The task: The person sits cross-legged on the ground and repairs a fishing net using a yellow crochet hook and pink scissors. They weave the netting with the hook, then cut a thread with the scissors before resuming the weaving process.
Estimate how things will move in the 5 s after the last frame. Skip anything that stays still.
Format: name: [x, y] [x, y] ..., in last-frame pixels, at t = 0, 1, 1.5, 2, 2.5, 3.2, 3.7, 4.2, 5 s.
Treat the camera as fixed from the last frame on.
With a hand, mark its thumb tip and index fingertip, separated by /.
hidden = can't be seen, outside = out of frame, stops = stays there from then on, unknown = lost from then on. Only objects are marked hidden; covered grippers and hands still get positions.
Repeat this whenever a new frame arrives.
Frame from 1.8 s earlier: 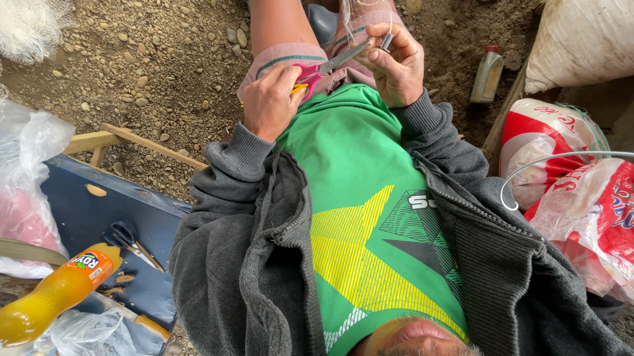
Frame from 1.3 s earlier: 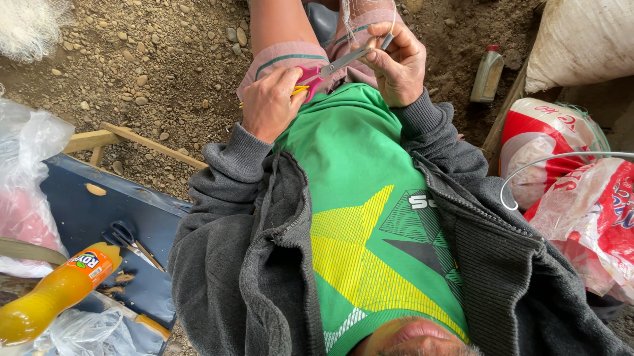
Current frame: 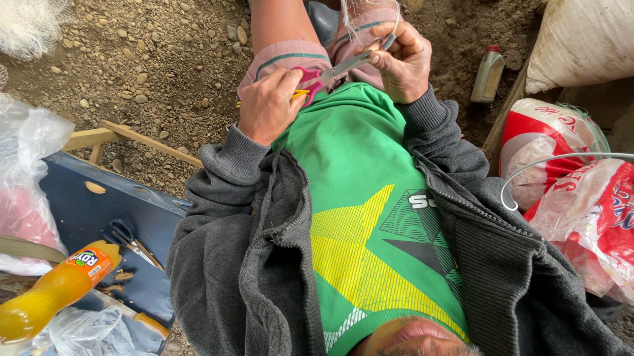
pink-handled scissors: [328, 75] [323, 73] [314, 75] [305, 80] [327, 52] hidden hidden [348, 51] [348, 51]
yellow netting needle: [291, 95] [287, 96] [282, 95] [276, 99] [289, 52] [373, 80] [343, 75] [304, 78] [233, 97]
fishing net with white edge cord: [369, 18] [365, 19] [366, 21] [379, 20] [424, 35] [455, 53] [421, 46] [347, 30] [283, 31]
left hand: [304, 93]/[299, 78] [298, 96]/[293, 76] [300, 87]/[297, 83] [291, 101]/[278, 93] [304, 46]/[308, 39] [396, 82]/[392, 86] [358, 73]/[360, 73] [297, 40]/[313, 37] [210, 68]/[217, 64]
right hand: [369, 58]/[373, 31] [367, 63]/[369, 36] [370, 59]/[369, 34] [405, 33]/[392, 23] [458, 33]/[443, 28] [499, 73]/[503, 59] [441, 61]/[438, 47] [356, 74]/[357, 70] [350, 65]/[350, 63]

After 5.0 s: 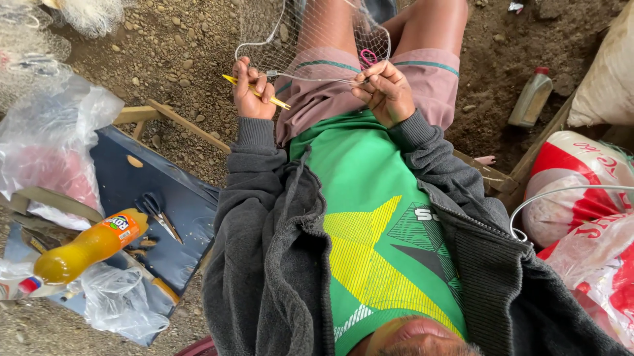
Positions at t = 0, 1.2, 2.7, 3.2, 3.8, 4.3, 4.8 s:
yellow netting needle: [256, 92] [267, 86] [267, 83] [273, 67] [284, 63] [306, 71] [306, 69]
fishing net with white edge cord: [309, 36] [314, 52] [329, 51] [348, 42] [341, 17] outside outside
left hand: [238, 63]/[245, 59] [255, 55]/[263, 54] [257, 52]/[263, 50] [268, 33]/[276, 36] [282, 27]/[287, 30] [302, 33]/[308, 36] [301, 32]/[307, 33]
right hand: [370, 75]/[370, 74] [372, 82]/[363, 78] [392, 64]/[382, 66] [387, 77]/[387, 55] [391, 71]/[394, 51] [429, 54]/[424, 40] [451, 42]/[445, 34]

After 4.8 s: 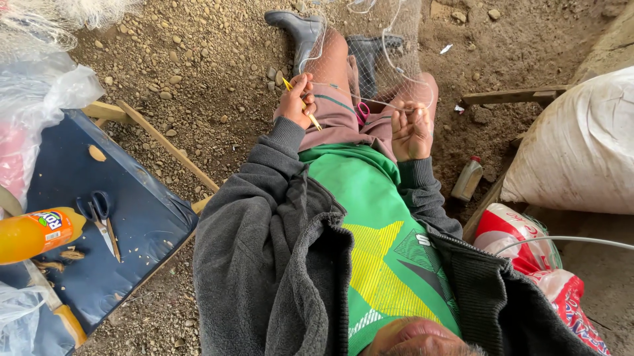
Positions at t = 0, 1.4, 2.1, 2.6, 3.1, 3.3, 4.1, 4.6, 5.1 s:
left hand: [305, 73]/[309, 76] [322, 75]/[325, 78] stops

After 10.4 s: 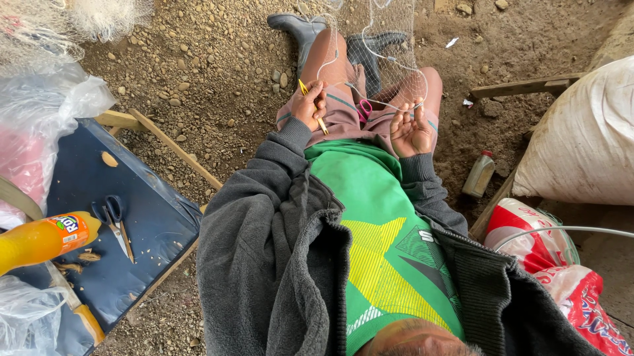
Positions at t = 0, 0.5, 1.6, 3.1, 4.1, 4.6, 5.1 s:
yellow netting needle: [313, 107] [313, 107] [313, 107] [326, 122] [378, 86] [390, 99] [411, 91]
fishing net with white edge cord: [371, 51] [370, 51] [370, 52] [413, 55] [408, 68] [407, 70] [433, 80]
left hand: [323, 78]/[327, 82] [322, 78]/[327, 82] [323, 78]/[327, 81] [334, 99]/[343, 105] [378, 75]/[399, 94] [385, 85]/[402, 77] [354, 76]/[365, 77]
right hand: [422, 105]/[417, 97] [421, 105]/[417, 97] [421, 106]/[416, 98] [427, 108]/[428, 98] [413, 105]/[403, 101] [407, 96]/[395, 90] [442, 88]/[432, 96]

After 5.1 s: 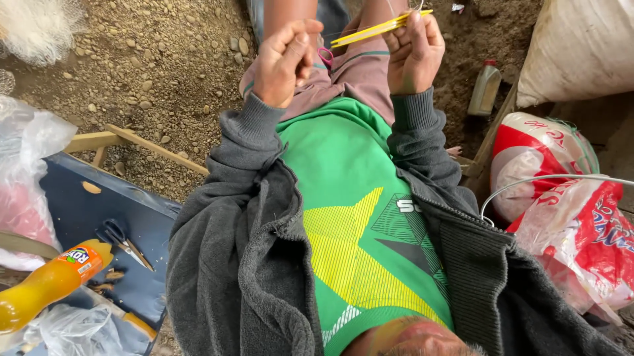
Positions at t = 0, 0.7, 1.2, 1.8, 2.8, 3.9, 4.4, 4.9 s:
yellow netting needle: [381, 29] [360, 69] [359, 92] [355, 83] [352, 53] [440, 20] [446, 20] [439, 21]
fishing net with white edge cord: [404, 7] [364, 14] outside outside outside outside outside outside
left hand: [306, 33]/[321, 29] [267, 6]/[274, 14] [354, 61]/[360, 52] [353, 73]/[348, 72] [338, 50]/[331, 51] [273, 54]/[272, 54] [227, 45]/[226, 55] [228, 32]/[233, 44]
right hand: [417, 14]/[408, 27] [380, 35]/[368, 46] [357, 53]/[356, 73] [351, 72]/[354, 78] [351, 69]/[358, 91] [453, 6]/[424, 23] [459, 2]/[433, 19] [444, 11]/[414, 25]

